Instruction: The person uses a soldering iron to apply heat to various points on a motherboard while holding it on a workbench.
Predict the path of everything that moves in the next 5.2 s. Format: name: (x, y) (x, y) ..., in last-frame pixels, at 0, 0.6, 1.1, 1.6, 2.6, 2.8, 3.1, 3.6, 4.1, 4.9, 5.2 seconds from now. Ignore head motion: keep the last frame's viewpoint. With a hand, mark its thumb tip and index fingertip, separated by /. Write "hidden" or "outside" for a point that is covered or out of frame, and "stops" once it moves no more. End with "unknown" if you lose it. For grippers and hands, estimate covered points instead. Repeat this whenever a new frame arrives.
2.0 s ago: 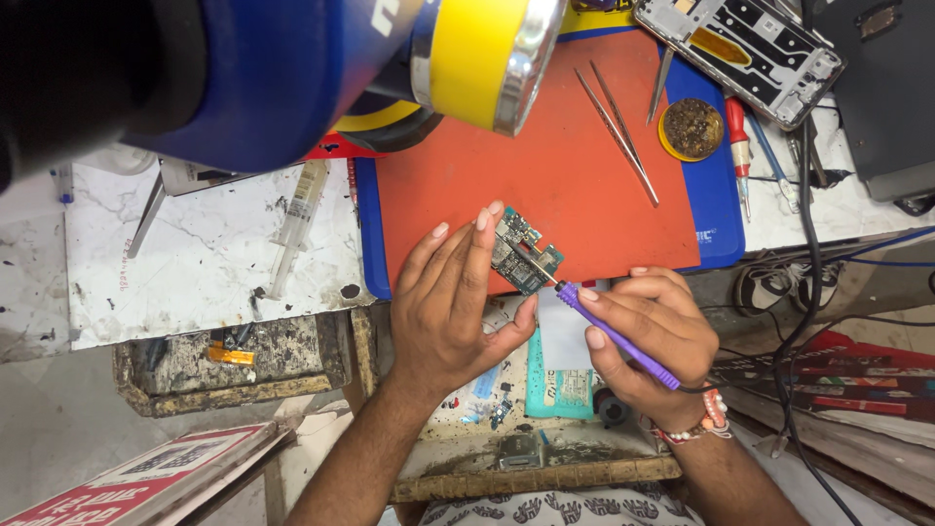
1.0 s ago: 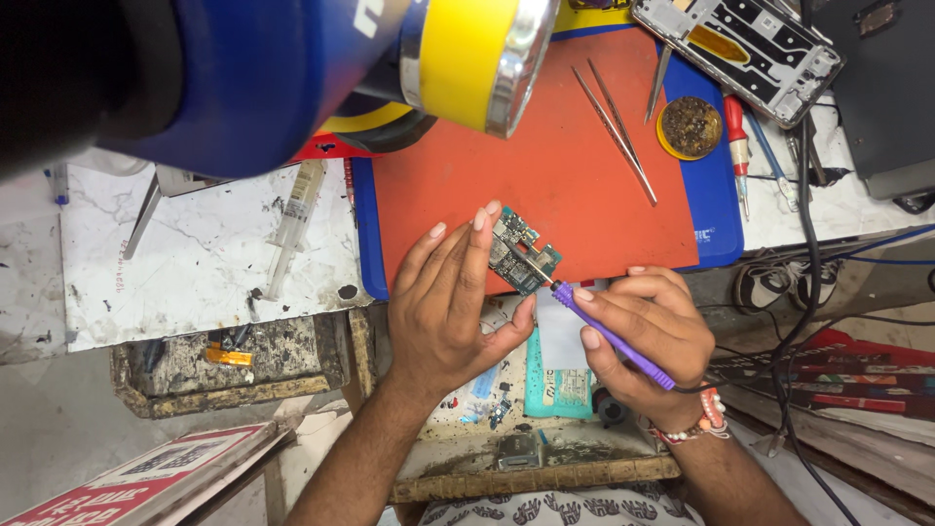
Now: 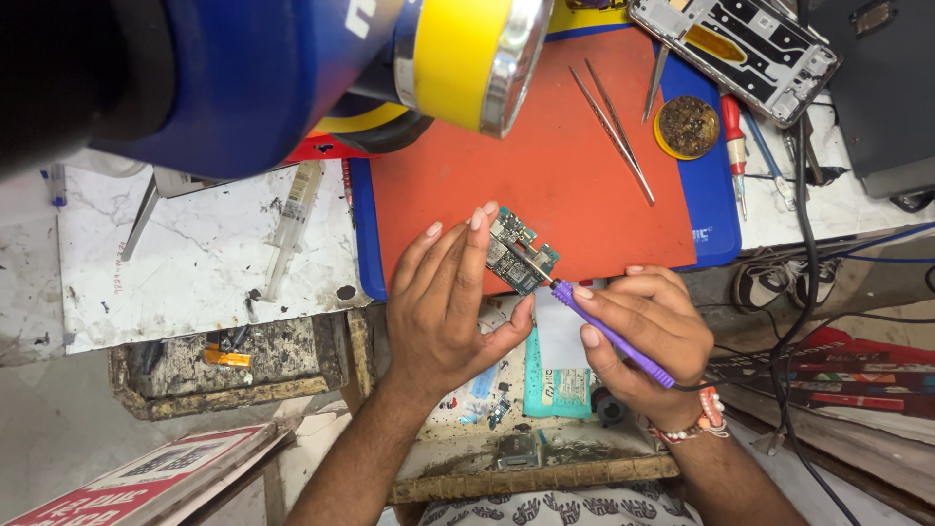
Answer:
purple soldering iron: (589, 313) (597, 315) (590, 312) (585, 309) (585, 310) (586, 308) (583, 310) (584, 308) (816, 254) (655, 312) (640, 314)
right hand: (584, 323)/(582, 290) (590, 323)/(587, 290) (583, 321)/(581, 288) (579, 323)/(578, 288) (578, 323)/(577, 289) (578, 323)/(577, 288) (578, 322)/(577, 288) (579, 320)/(580, 286) (801, 243)/(800, 216) (635, 304)/(644, 284) (619, 309)/(630, 281)

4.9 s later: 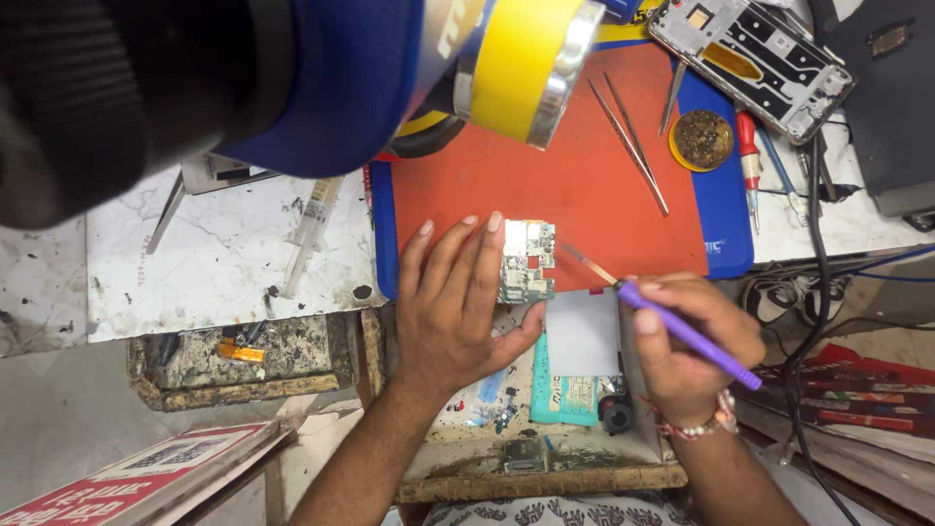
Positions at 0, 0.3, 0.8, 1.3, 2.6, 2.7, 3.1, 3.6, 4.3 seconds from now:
green phone motherboard: (526, 262) (522, 255) (523, 253) (520, 249) (550, 185) (554, 181) (558, 206) (524, 209) (527, 212)
purple soldering iron: (660, 314) (647, 315) (648, 318) (651, 309) (728, 240) (742, 215) (685, 234) (678, 231) (688, 238)
left hand: (539, 300)/(494, 222) (544, 298)/(490, 217) (539, 290)/(494, 219) (537, 295)/(486, 223) (538, 229)/(540, 144) (542, 228)/(536, 150) (562, 286)/(527, 190) (564, 285)/(524, 117) (520, 253)/(521, 144)
right hand: (641, 306)/(650, 287) (626, 311)/(636, 283) (632, 316)/(637, 284) (638, 310)/(642, 275) (702, 241)/(701, 215) (712, 212)/(709, 186) (669, 221)/(678, 196) (670, 222)/(674, 197) (680, 225)/(680, 201)

